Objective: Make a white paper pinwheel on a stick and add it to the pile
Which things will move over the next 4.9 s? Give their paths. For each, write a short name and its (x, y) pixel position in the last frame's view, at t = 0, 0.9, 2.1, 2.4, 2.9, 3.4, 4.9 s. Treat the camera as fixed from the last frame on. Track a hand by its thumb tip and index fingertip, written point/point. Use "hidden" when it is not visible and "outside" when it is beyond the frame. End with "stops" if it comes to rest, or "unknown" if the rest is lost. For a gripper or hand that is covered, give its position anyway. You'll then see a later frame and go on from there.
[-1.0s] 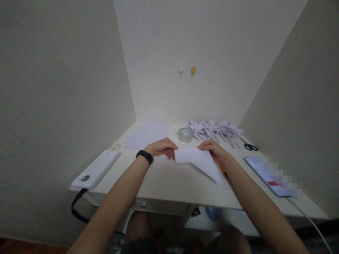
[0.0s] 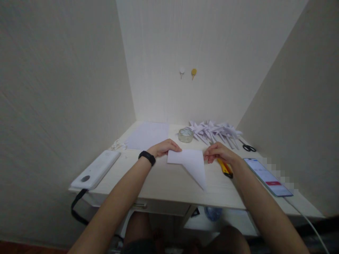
folded white paper sheet: (192, 162) (194, 165) (189, 173) (188, 175) (188, 174) (185, 172) (186, 168)
yellow utility knife: (224, 166) (224, 166) (224, 161) (228, 173) (214, 177) (214, 175) (217, 179)
left hand: (181, 152)/(179, 153) (178, 178)/(175, 176) (191, 192)/(193, 172) (189, 186)/(188, 167) (187, 173)/(182, 166) (180, 168)/(175, 163) (193, 175)/(194, 163)
right hand: (207, 154)/(206, 156) (204, 159)/(206, 162) (225, 165)/(229, 167) (236, 178)/(234, 174) (220, 179)/(214, 174) (222, 178)/(215, 173) (212, 179)/(207, 175)

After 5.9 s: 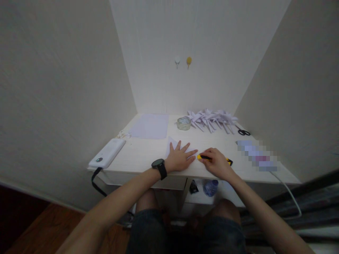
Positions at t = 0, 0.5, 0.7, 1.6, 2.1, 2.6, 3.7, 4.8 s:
yellow utility knife: (208, 158) (208, 158) (208, 158) (207, 157) (206, 156) (210, 156) (217, 155) (216, 154)
left hand: (195, 158)/(198, 150) (186, 153)/(189, 144) (184, 153)/(186, 145) unknown
right hand: (201, 158)/(199, 156) (202, 158)/(199, 157) (201, 158)/(199, 156) (201, 158)/(197, 156) (201, 158)/(197, 156) (205, 159)/(201, 157) (212, 154)/(209, 152) (211, 151)/(209, 149)

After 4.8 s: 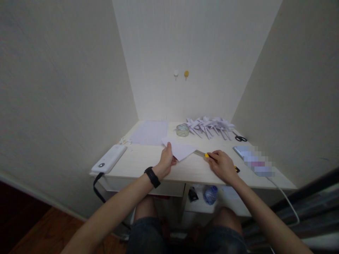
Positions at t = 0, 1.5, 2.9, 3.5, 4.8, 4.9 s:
folded white paper sheet: (180, 150) (191, 156) stops
yellow utility knife: (214, 159) (208, 164) (206, 163) (204, 165) (207, 163) (209, 163)
left hand: (171, 141)/(176, 149) (190, 161)/(187, 152) (189, 158)/(192, 149) (182, 158)/(185, 150) (181, 158)/(186, 151) unknown
right hand: (209, 157)/(207, 155) (203, 164)/(200, 162) (201, 164)/(198, 162) (200, 165)/(196, 164) (204, 164)/(200, 163) (205, 165)/(201, 163)

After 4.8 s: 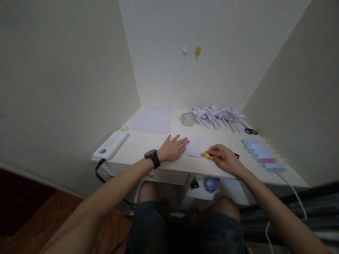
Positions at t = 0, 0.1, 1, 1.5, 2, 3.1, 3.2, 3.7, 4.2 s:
folded white paper sheet: (194, 147) (194, 147) (193, 146) (196, 145) (196, 138) (198, 133) (198, 132) (197, 132) (166, 125)
white paper strip: hidden hidden hidden hidden (192, 156) (192, 156) (192, 156) (192, 156) (183, 150)
yellow utility knife: (215, 155) (216, 155) (227, 150) (229, 150) (233, 155) stops
right hand: (209, 156)/(205, 154) (211, 156)/(206, 154) (221, 148)/(222, 150) (217, 144)/(216, 144) (203, 138)/(203, 140) (200, 134)/(204, 132) (201, 133)/(204, 133) (204, 131)/(205, 138) (190, 155)/(191, 145)

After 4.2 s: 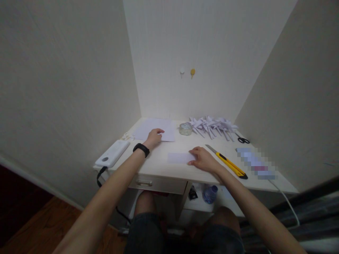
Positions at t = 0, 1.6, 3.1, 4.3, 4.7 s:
white paper strip: (181, 158) (189, 160) (197, 155) stops
left hand: (160, 136)/(164, 133) (184, 160)/(186, 151) (193, 155)/(195, 155) (192, 155)/(193, 153) (193, 155)/(194, 152)
right hand: (189, 163)/(189, 154) (197, 165)/(193, 155) unknown

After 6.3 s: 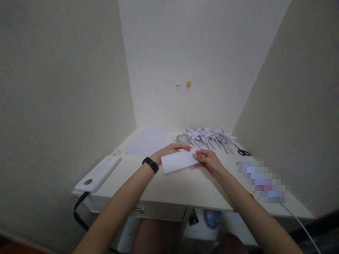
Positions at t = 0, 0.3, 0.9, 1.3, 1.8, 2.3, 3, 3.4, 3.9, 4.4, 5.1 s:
white paper strip: (179, 161) (184, 141) (183, 144) (185, 146) (182, 140) (182, 141) (182, 142) (184, 145) (185, 140) (185, 147) (185, 144)
yellow utility knife: (251, 194) (251, 194) (251, 194) (251, 194) (251, 194) (218, 166) hidden hidden (218, 170) hidden hidden
left hand: (185, 152)/(185, 151) (175, 137)/(175, 141) (176, 142)/(175, 142) (180, 145)/(180, 143) (178, 140)/(179, 143) (181, 141)/(182, 145) (178, 148)/(179, 141) (182, 151)/(181, 145) (182, 146)/(181, 142) (181, 145)/(181, 145) (182, 147)/(181, 150)
right hand: (193, 155)/(195, 154) (194, 142)/(197, 141) (192, 150)/(191, 146) (193, 146)/(192, 146) (225, 168)/(225, 162) (220, 168)/(222, 166) (191, 147)/(190, 143) (192, 148)/(192, 145) (202, 147)/(202, 137) (193, 145)/(192, 144) (192, 145)/(194, 145)

